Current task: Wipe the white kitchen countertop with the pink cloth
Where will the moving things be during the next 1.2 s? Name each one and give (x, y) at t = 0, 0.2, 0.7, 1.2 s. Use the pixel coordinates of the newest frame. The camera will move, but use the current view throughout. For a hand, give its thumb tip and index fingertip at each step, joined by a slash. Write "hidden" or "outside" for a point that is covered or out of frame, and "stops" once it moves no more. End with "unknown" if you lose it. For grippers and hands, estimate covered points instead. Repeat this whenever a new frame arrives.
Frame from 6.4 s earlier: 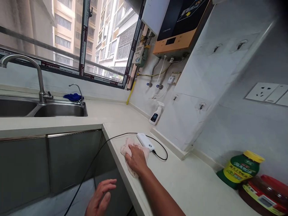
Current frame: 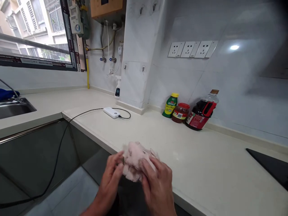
pink cloth: (136, 160) (136, 157) (147, 164) outside
left hand: (122, 163)/(125, 153) (115, 146)/(119, 139) (139, 144)/(140, 142) (150, 150)/(149, 147)
right hand: (146, 176)/(141, 163) (129, 171)/(127, 155) (148, 178)/(142, 169) outside

